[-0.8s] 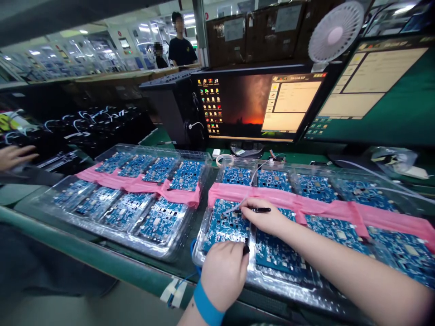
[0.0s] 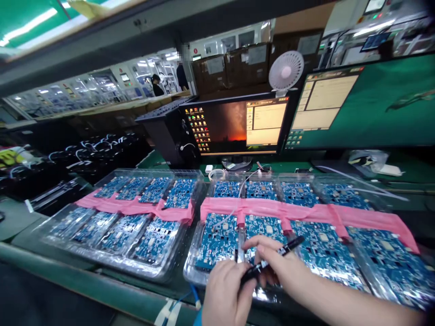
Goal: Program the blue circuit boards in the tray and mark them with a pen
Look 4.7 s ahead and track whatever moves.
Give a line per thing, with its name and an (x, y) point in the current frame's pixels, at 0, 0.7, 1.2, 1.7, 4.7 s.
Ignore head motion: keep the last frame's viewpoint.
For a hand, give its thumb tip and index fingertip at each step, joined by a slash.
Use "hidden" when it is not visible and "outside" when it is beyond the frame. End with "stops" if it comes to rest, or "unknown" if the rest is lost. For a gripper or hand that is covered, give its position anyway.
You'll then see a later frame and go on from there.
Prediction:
black marker pen: (275, 255) (243, 271) (238, 268) (285, 217) outside
black pen cap: (249, 274) hidden hidden hidden (357, 228)
short white programming cable: (241, 188) (240, 188) (244, 184) (253, 168) (260, 168)
left hand: (248, 284)/(250, 271) (215, 227)/(212, 230) (214, 221)/(211, 228) (250, 186)/(247, 191) (369, 255)/(360, 223)
right hand: (257, 249)/(246, 255) (239, 286)/(232, 264) (232, 282)/(234, 262) (282, 219)/(272, 208) (417, 235)/(402, 228)

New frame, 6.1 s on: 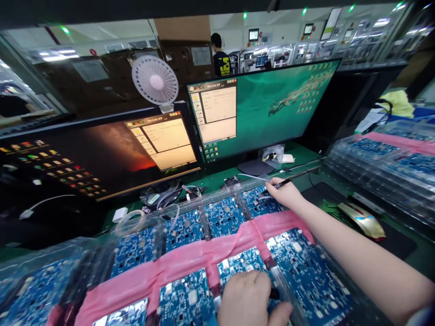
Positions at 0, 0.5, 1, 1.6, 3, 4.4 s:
black marker pen: (278, 186) (283, 184) (296, 234) (284, 243) (280, 250) (272, 242)
black pen cap: (275, 293) (272, 287) (244, 258) (250, 264) (256, 271) (252, 265)
long grey-white programming cable: (261, 178) (261, 178) (261, 178) (261, 178) (281, 186) (292, 199)
left hand: (285, 311)/(269, 298) (276, 304)/(269, 290) (245, 263)/(245, 252) (255, 270)/(254, 261) (257, 277)/(262, 273) (257, 268)/(258, 267)
right hand: (267, 184)/(272, 192) (268, 181)/(273, 190) (277, 223)/(279, 237) (266, 232)/(271, 244) (254, 204)/(261, 211) (300, 257)/(297, 255)

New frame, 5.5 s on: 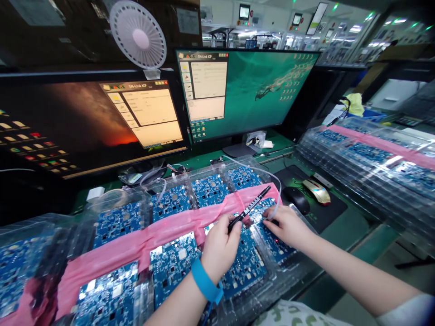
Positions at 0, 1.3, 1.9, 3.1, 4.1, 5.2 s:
black marker pen: (253, 204) (247, 206) (287, 249) (187, 197) (200, 199) (209, 235)
black pen cap: (235, 222) (230, 224) (255, 249) (180, 240) (180, 238) (182, 254)
left hand: (238, 223)/(238, 224) (234, 225)/(236, 227) (258, 259)/(254, 249) (180, 245)/(178, 248) (180, 241)/(177, 246) (186, 257)/(188, 247)
right hand: (265, 222)/(265, 220) (302, 190)/(303, 189) (267, 252)/(257, 244) (172, 201)/(174, 205) (185, 198)/(185, 204) (187, 235)/(170, 243)

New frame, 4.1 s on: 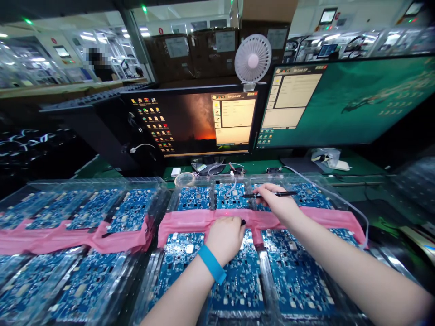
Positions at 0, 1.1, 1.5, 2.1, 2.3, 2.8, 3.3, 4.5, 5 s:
black marker pen: (272, 195) (281, 230) (269, 234) (253, 233) (256, 234) (257, 235) (258, 237) (391, 254) (379, 275)
black pen cap: (243, 223) (252, 236) (223, 200) (224, 220) (224, 227) (224, 247) (225, 249) (230, 256) (231, 255)
short white programming cable: (235, 177) (235, 177) (235, 177) (234, 176) (229, 176) (223, 191) stops
left hand: (244, 225)/(239, 229) (256, 240)/(257, 233) (231, 203)/(226, 199) (226, 194)/(222, 198) (226, 191)/(222, 196) (226, 250)/(224, 261) (229, 251)/(227, 260) (229, 255)/(222, 242) (228, 254)/(223, 243)
right hand: (258, 190)/(255, 195) (262, 221)/(244, 223) (249, 222)/(242, 213) (248, 229)/(241, 217) (250, 228)/(242, 220) (253, 233)/(243, 220) (253, 231)/(244, 218) (376, 245)/(369, 232) unknown

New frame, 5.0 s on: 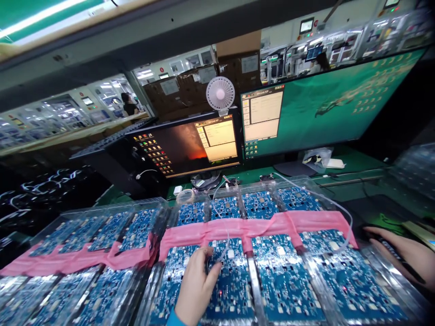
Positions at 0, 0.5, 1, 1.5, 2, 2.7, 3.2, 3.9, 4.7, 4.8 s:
black marker pen: (370, 277) (342, 307) outside (301, 300) (252, 262) (366, 282) (391, 271) (406, 266) outside outside
black pen cap: (219, 264) (220, 275) outside (244, 317) (251, 319) (248, 312) (249, 307) (249, 306) outside outside
left hand: (215, 264)/(213, 253) (221, 277)/(215, 261) outside outside/(246, 318) outside/(251, 311) (242, 320)/(249, 305) (248, 315)/(251, 299) (248, 313)/(251, 298) outside outside

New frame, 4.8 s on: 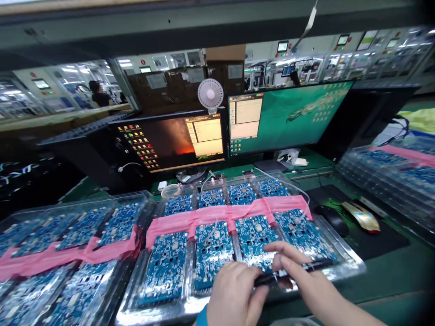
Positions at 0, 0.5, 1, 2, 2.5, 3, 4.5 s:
black marker pen: (299, 270) (318, 266) (302, 243) (287, 223) (319, 189) (292, 208) (228, 289)
black pen cap: (262, 280) (282, 272) hidden hidden hidden hidden hidden
long grey-white programming cable: (291, 185) (291, 185) (291, 185) (288, 184) (301, 166) (299, 183) (299, 183)
left hand: (259, 288)/(262, 280) (290, 283)/(309, 276) (309, 285)/(285, 259) (297, 263)/(290, 258) (298, 259)/(287, 259) (283, 263)/(275, 260) (201, 246)/(201, 251)
right hand: (279, 254)/(265, 256) (293, 250)/(269, 253) unknown

